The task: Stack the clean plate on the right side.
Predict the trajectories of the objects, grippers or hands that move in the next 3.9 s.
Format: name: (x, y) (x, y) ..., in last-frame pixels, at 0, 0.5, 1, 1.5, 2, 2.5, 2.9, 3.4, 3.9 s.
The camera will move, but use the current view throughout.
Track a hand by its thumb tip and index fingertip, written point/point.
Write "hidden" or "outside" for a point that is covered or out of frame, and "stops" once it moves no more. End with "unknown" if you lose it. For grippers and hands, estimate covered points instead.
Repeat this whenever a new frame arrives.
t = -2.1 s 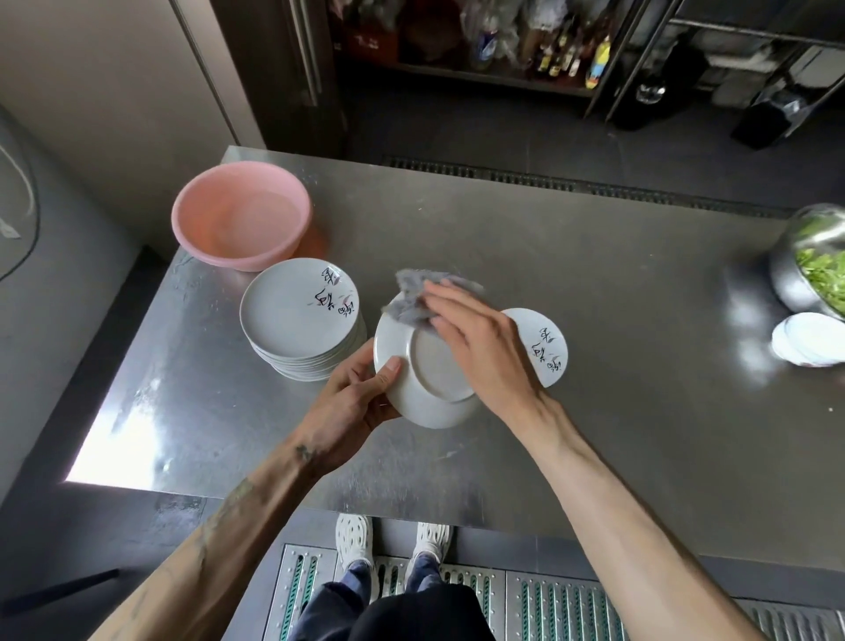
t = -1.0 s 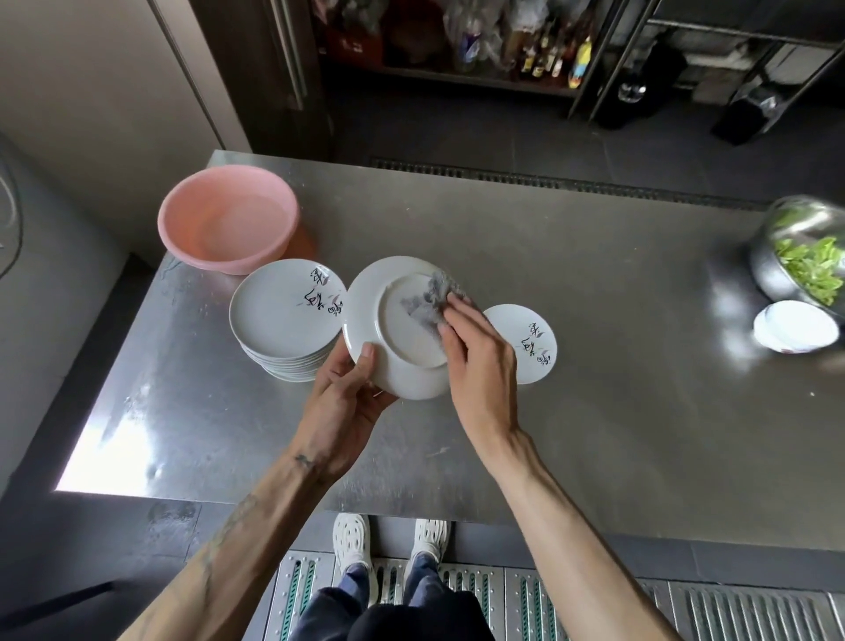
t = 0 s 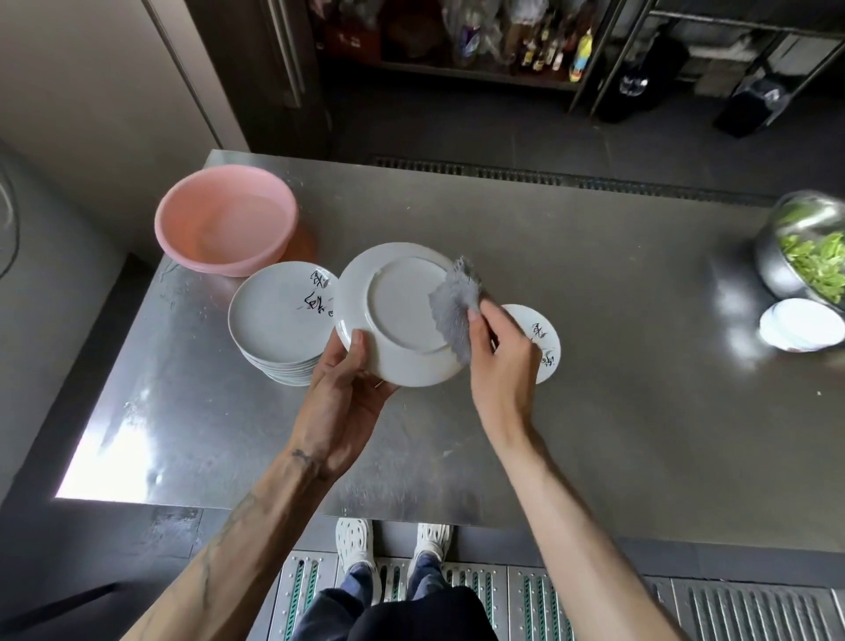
gray cloth: (456, 304) (407, 339) (394, 308) (503, 350) (532, 347) (552, 343) (553, 351) (573, 346) (501, 329)
white plate with calligraphy: (403, 313) (418, 322) (423, 347) (453, 347) (475, 348) (507, 335) (515, 343) stops
left hand: (365, 329)/(377, 301) (391, 347)/(404, 322) (397, 355)/(414, 338) (426, 371)/(436, 375) (447, 378)/(473, 355) (489, 383)/(463, 306) (500, 378)/(474, 312) (504, 379)/(475, 316) (412, 331)/(408, 316)
right hand: (481, 312)/(475, 330) (429, 345)/(423, 321) (417, 311)/(405, 289) (512, 333)/(500, 332) (531, 342)/(533, 343) (559, 343)/(556, 340) (566, 353)/(564, 351) (588, 347)/(584, 347) (510, 325)/(509, 333)

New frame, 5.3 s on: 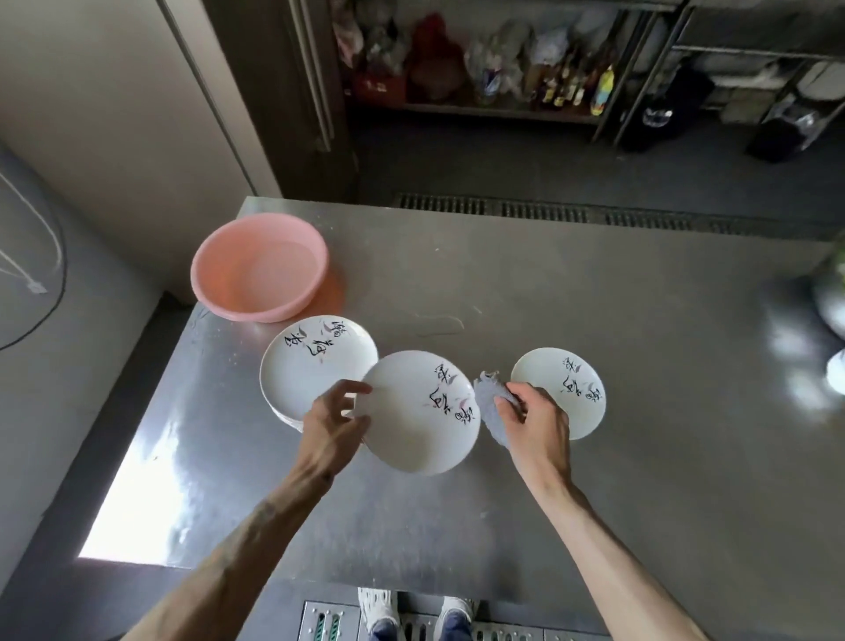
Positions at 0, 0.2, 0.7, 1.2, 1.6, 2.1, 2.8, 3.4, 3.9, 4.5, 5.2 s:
gray cloth: (495, 402) (492, 425) (466, 442) (438, 441) (433, 443) (432, 434) (453, 437) (444, 481) (443, 490) (473, 473) (479, 433)
white plate with calligraphy: (417, 412) (450, 449) (447, 465) (454, 466) (455, 466) (456, 463) (460, 465) stops
left hand: (361, 427)/(372, 397) (403, 461)/(413, 431) (415, 491)/(403, 430) (432, 503)/(405, 429) (435, 506)/(407, 429) (440, 502)/(408, 427) (440, 504)/(412, 429) (442, 505)/(412, 428) (443, 505)/(414, 427) (436, 505)/(415, 426) (435, 505)/(417, 426)
right hand: (505, 401)/(500, 400) (504, 429)/(498, 426) (467, 446)/(465, 449) (438, 445)/(437, 432) (433, 451)/(432, 439) (433, 445)/(432, 433) (455, 454)/(451, 444) (455, 494)/(448, 483) (442, 503)/(438, 488) (481, 497)/(474, 484) (489, 458)/(482, 442)

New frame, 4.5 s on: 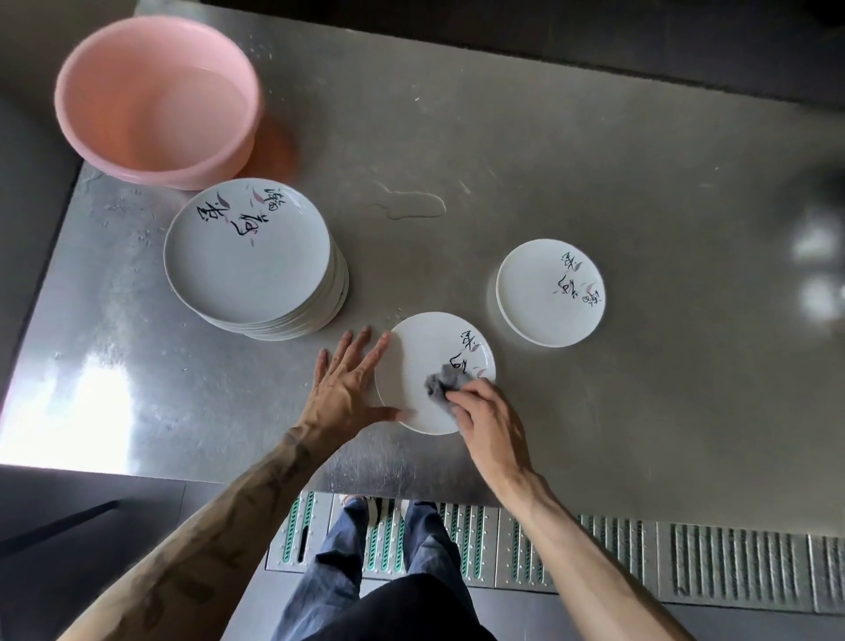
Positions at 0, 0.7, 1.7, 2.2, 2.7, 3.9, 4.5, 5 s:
gray cloth: (446, 383) (457, 339) (433, 345) (436, 388) (472, 382) (515, 324) (450, 280) (503, 264)
white plate with calligraphy: (436, 373) (435, 375) (438, 378) (442, 377) (441, 376) (460, 345) (458, 369) (463, 354)
left hand: (402, 415)/(381, 329) (402, 415)/(383, 330) (402, 416)/(385, 330) (407, 415)/(385, 329) (409, 416)/(387, 331) (433, 353)/(427, 365) (421, 377)/(425, 356) (417, 362)/(424, 340)
right hand: (453, 409)/(447, 394) (466, 367)/(459, 349) (437, 367)/(430, 354) (444, 414)/(439, 401) (480, 408)/(475, 396) (525, 335)/(521, 319) (488, 317)/(472, 288) (517, 312)/(508, 281)

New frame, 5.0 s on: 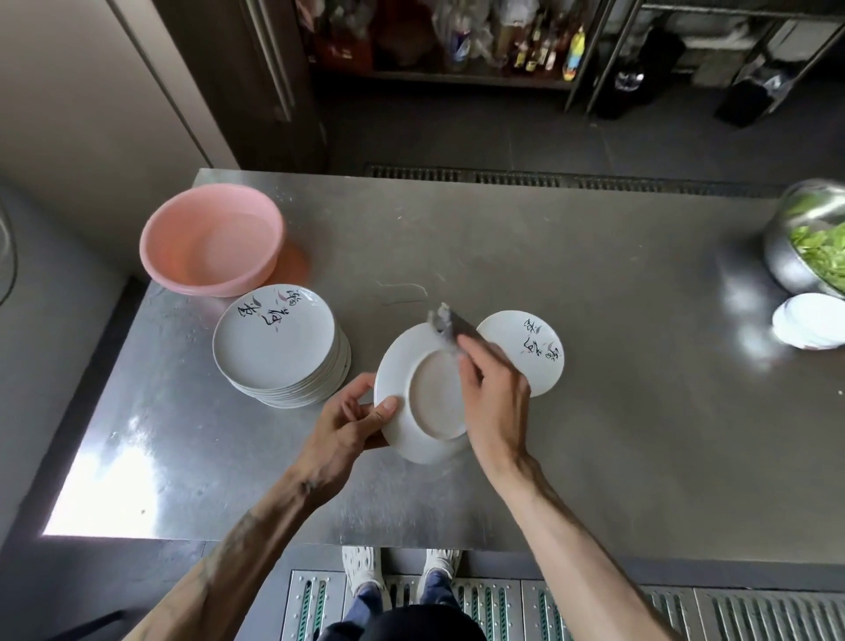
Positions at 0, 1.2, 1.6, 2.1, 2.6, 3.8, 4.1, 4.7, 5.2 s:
gray cloth: (453, 325) (409, 355) (403, 360) (417, 366) (434, 292) (398, 356) (423, 351) (445, 341) (483, 307)
white plate with calligraphy: (430, 391) (424, 364) (416, 356) (408, 357) (420, 360) (404, 327) (397, 322) (405, 321) (437, 356)
left hand: (396, 398)/(402, 385) (386, 380)/(392, 363) (381, 374)/(386, 361) (368, 373)/(376, 361) (384, 370)/(393, 358) (389, 365)/(386, 339) (378, 353)/(376, 336) (375, 347)/(376, 330) (406, 373)/(410, 370)
right hand: (468, 358)/(458, 337) (427, 386)/(415, 358) (424, 391)/(410, 363) (439, 392)/(425, 368) (457, 318)/(448, 302) (408, 387)/(405, 359) (432, 384)/(433, 359) (448, 375)/(447, 347) (492, 313)/(497, 329)

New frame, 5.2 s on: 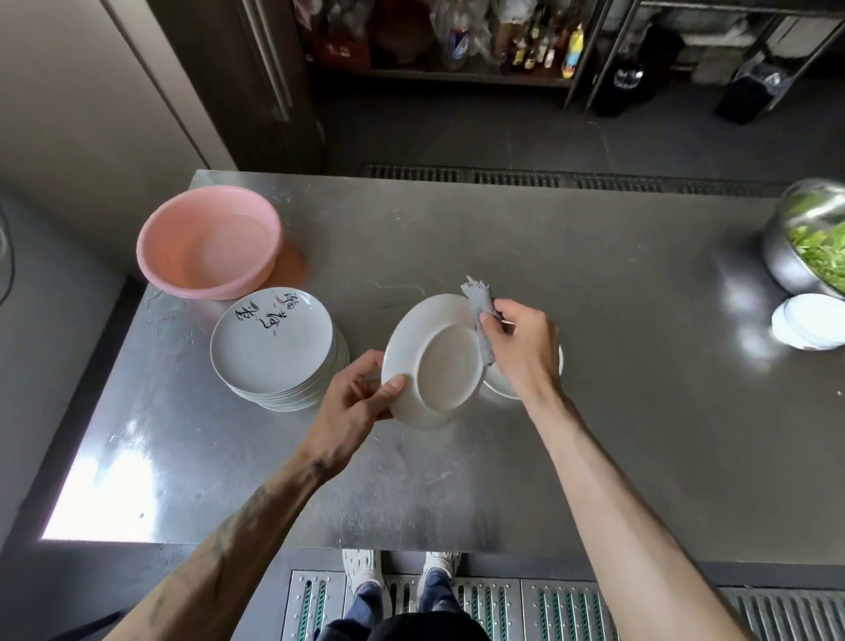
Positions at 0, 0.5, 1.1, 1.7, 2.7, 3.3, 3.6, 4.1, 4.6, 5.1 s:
gray cloth: (482, 311) (529, 348) (562, 355) (561, 360) (463, 359) (407, 368) (402, 367) (446, 358) (440, 405) (402, 392)
white plate with calligraphy: (436, 361) (471, 355) (509, 348) (516, 355) stops
white plate with calligraphy: (271, 340) (271, 340) (271, 340) (271, 340) (271, 340) (278, 341) (273, 342) (405, 389) (419, 432) (425, 427)
left hand: (404, 378)/(408, 374) (447, 377)/(472, 365) (488, 384)/(465, 321) (495, 398)/(483, 331) (285, 348)/(277, 322) (228, 366)/(229, 344) (213, 362)/(224, 340) (341, 395)/(360, 372) (377, 437)/(382, 403) (407, 464)/(377, 397)
right hand: (491, 317)/(496, 333) (527, 342)/(528, 337) (564, 356)/(564, 347) (566, 369)/(562, 357) (470, 355)/(469, 361) (412, 365)/(409, 361) (409, 363)/(406, 361) (455, 375)/(448, 366) (445, 420)/(444, 413) (404, 410)/(402, 395)

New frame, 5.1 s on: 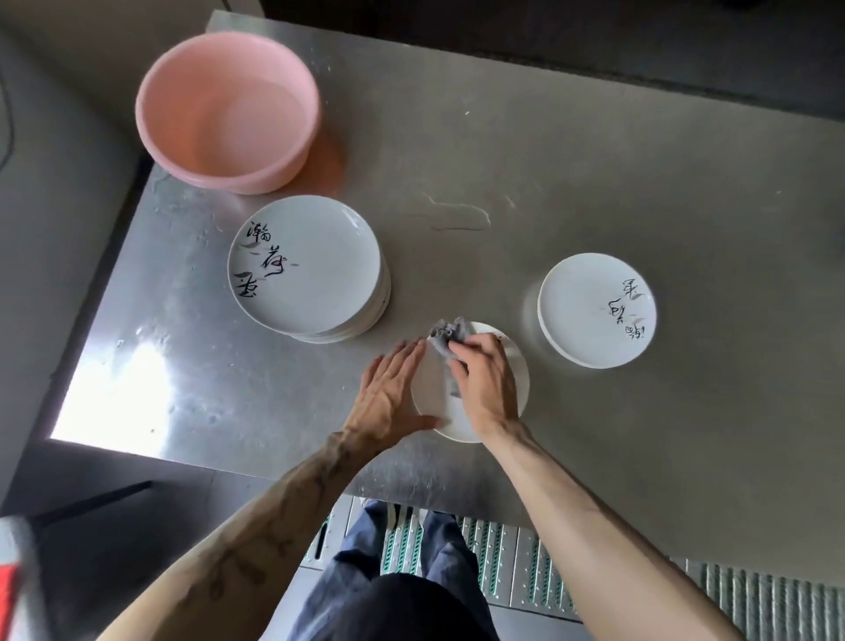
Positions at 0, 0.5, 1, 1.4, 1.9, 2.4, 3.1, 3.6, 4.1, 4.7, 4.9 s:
gray cloth: (452, 340) (460, 352) (442, 359) (421, 396) (462, 412) (481, 390) (428, 392) (458, 410) (487, 349) (497, 395) (495, 363)
right hand: (452, 362)/(451, 343) (456, 372)/(454, 363) (439, 387)/(434, 374) (441, 419)/(429, 403) (483, 425)/(466, 417) (497, 414)/(482, 395) (448, 413)/(437, 398) (464, 424)/(457, 410) (499, 372)/(491, 359) (517, 423)/(500, 407) (520, 386)/(502, 371)

